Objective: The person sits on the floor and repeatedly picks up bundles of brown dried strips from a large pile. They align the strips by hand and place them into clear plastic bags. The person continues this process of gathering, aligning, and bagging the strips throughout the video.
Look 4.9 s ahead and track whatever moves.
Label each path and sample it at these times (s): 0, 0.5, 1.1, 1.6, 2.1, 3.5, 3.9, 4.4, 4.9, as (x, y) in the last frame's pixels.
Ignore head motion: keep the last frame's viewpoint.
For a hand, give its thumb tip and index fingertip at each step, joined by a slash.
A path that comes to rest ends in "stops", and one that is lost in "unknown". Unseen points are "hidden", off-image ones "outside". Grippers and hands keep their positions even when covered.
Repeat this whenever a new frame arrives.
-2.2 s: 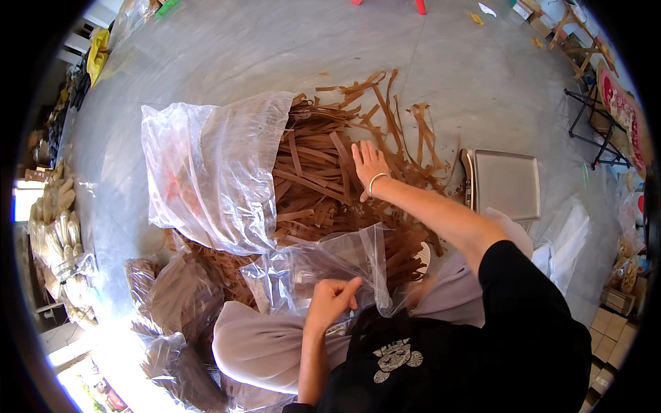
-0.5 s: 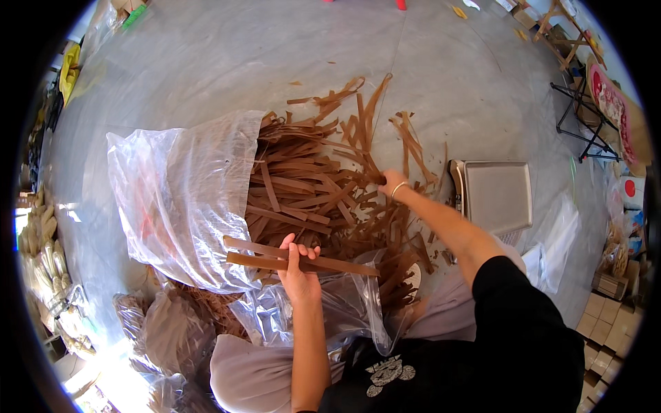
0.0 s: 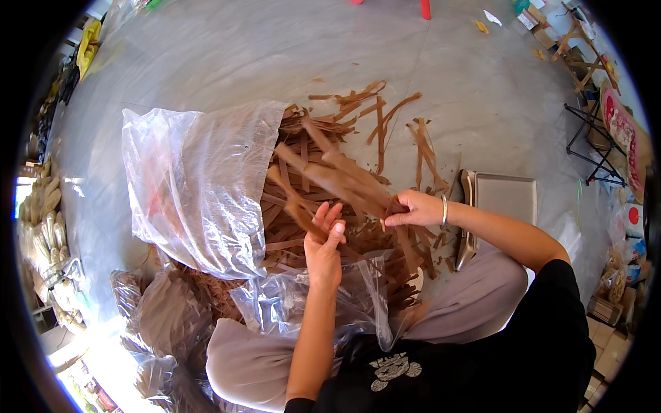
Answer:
bundle of brown dried strips: (315, 225) (319, 229) (315, 241) (323, 242) (335, 239) (338, 246) (329, 249) (325, 257) (321, 256)
left hand: (342, 223)/(330, 206) (303, 218)/(301, 215) (304, 224)/(301, 219) (312, 222)/(316, 215) (321, 221)/(321, 212) (316, 225)/(317, 221) (310, 228)/(305, 225) (301, 234)/(298, 232) (300, 236)/(301, 223)
right hand: (388, 226)/(387, 223) (412, 218)/(398, 207) (376, 158)/(382, 146) (399, 180)/(400, 170) (391, 211)/(381, 199) (379, 234)/(383, 246) (379, 219)/(379, 215) (439, 187)/(436, 184) (364, 261)/(363, 257)

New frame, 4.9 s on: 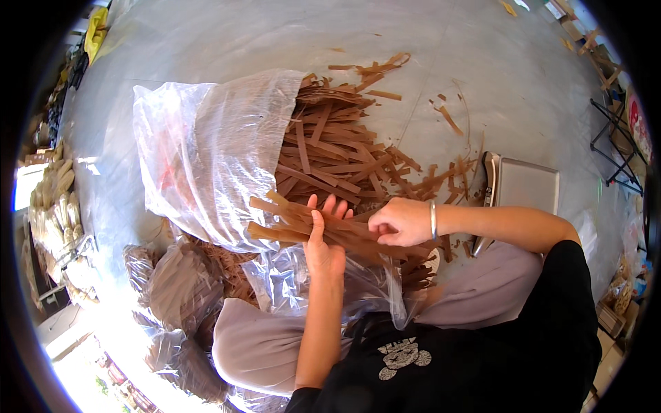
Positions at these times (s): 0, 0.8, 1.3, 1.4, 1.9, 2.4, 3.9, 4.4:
bundle of brown dried strips: (336, 232) (322, 235) (324, 237) (326, 235) (324, 236) (316, 236) (276, 296) (305, 369)
left hand: (314, 211)/(316, 197) (303, 218)/(302, 211) (305, 219)/(303, 212) (305, 219)/(303, 212) (305, 219)/(302, 212) (296, 220)/(295, 213) (249, 280)/(244, 261) (237, 349)/(281, 319)
right hand: (380, 240)/(380, 236) (335, 167)/(321, 120) (379, 147)/(360, 135) (389, 146)/(371, 135) (416, 180)/(392, 141) (354, 181)/(332, 131) (448, 186)/(437, 105) outside/(285, 369)

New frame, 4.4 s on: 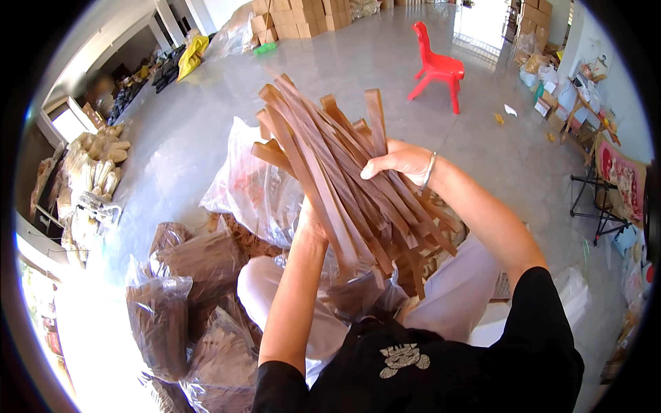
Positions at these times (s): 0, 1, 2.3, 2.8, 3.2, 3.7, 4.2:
bundle of brown dried strips: (349, 186) (356, 250) (358, 248) (364, 246) (380, 239) (382, 260) (379, 259)
left hand: (326, 166)/(349, 160) (345, 246)/(349, 240) (350, 247)/(367, 231) (362, 249)/(370, 234) (371, 251)/(385, 233) (376, 254)/(384, 235) (369, 250)/(380, 240)
right hand: (365, 170)/(350, 159) (348, 254)/(351, 216) (379, 275)/(376, 232) (388, 275)/(379, 237) (381, 129)/(367, 125) (336, 182)/(332, 200) (369, 149)/(358, 157)

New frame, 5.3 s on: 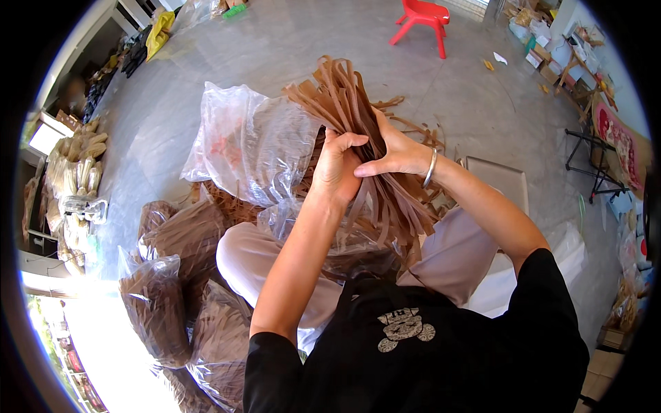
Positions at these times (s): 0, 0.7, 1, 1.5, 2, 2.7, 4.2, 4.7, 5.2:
clear plastic bag: (333, 237) (333, 237) (337, 228) (325, 231) (328, 234) (324, 229) (321, 227) (309, 232) (311, 230)
bundle of brown dried strips: (364, 145) (418, 124) (448, 119) (420, 138) (400, 205) (407, 162) (403, 203) (385, 211) (383, 214)
left hand: (362, 137)/(359, 111) (401, 129)/(398, 96) (385, 181)/(370, 167) (353, 221)/(354, 222) (336, 200)/(337, 200) (351, 250)/(350, 247) (337, 218)/(342, 224) (324, 231)/(332, 227) (347, 224)/(349, 215)
right hand: (362, 176)/(359, 105) (409, 127)/(405, 95) (440, 116)/(437, 91) (420, 159)/(416, 113) (414, 219)/(390, 188) (417, 186)/(399, 146) (416, 220)/(390, 192) (405, 223)/(379, 202) (406, 226)/(382, 200)

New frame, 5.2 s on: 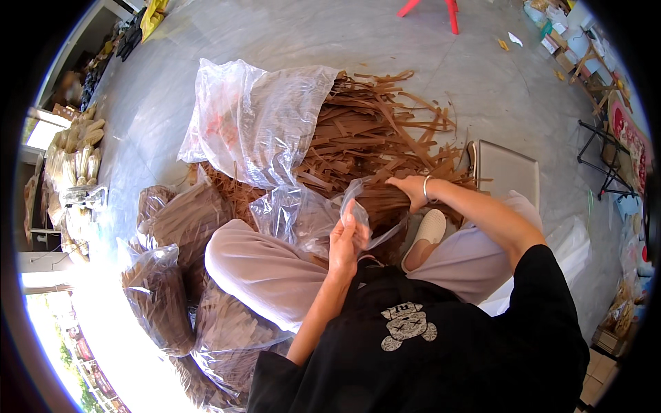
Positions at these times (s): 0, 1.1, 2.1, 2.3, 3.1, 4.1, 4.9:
clear plastic bag: (312, 219) (320, 215) (316, 210) (314, 210) (322, 201) (327, 193) (331, 188)
bundle of brown dried strips: (390, 201) (375, 214) stops
bundle of brown dried strips: hidden hidden hidden hidden hidden (403, 133) (375, 112)
single brown dried strip: hidden hidden (428, 121) (409, 152) hidden hidden hidden
left hand: (351, 214)/(353, 202) (367, 236)/(373, 233) (350, 206)/(353, 198) (351, 204)/(353, 194) (370, 217)/(371, 214) (376, 208)/(373, 223) (381, 203)/(380, 218)
right hand: (414, 213)/(389, 183) (355, 244)/(342, 236) (421, 132)/(420, 132) (399, 160)/(397, 162) (419, 207)/(420, 205) (425, 159)/(423, 151) (387, 115)/(371, 110)

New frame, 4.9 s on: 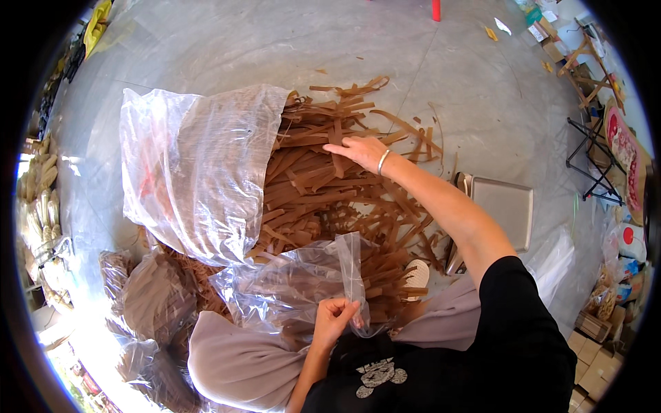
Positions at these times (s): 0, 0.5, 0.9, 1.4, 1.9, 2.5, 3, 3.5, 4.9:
clear plastic bag: (295, 287) (296, 282) (295, 283) (295, 283) (293, 285) (293, 286) (294, 285) (292, 285) (291, 310)
bundle of brown dried strips: (339, 150) (364, 125) (374, 166) (382, 167) (402, 143) (362, 155) (351, 156) (338, 182) (355, 185)
right hand: (355, 153)/(333, 148) (367, 116)/(366, 112) (387, 171)/(386, 168) (387, 176)/(391, 163) (409, 144)/(403, 138) (366, 155)/(353, 147) (348, 154)/(334, 148) (317, 212)/(309, 163) (405, 200)/(381, 170)

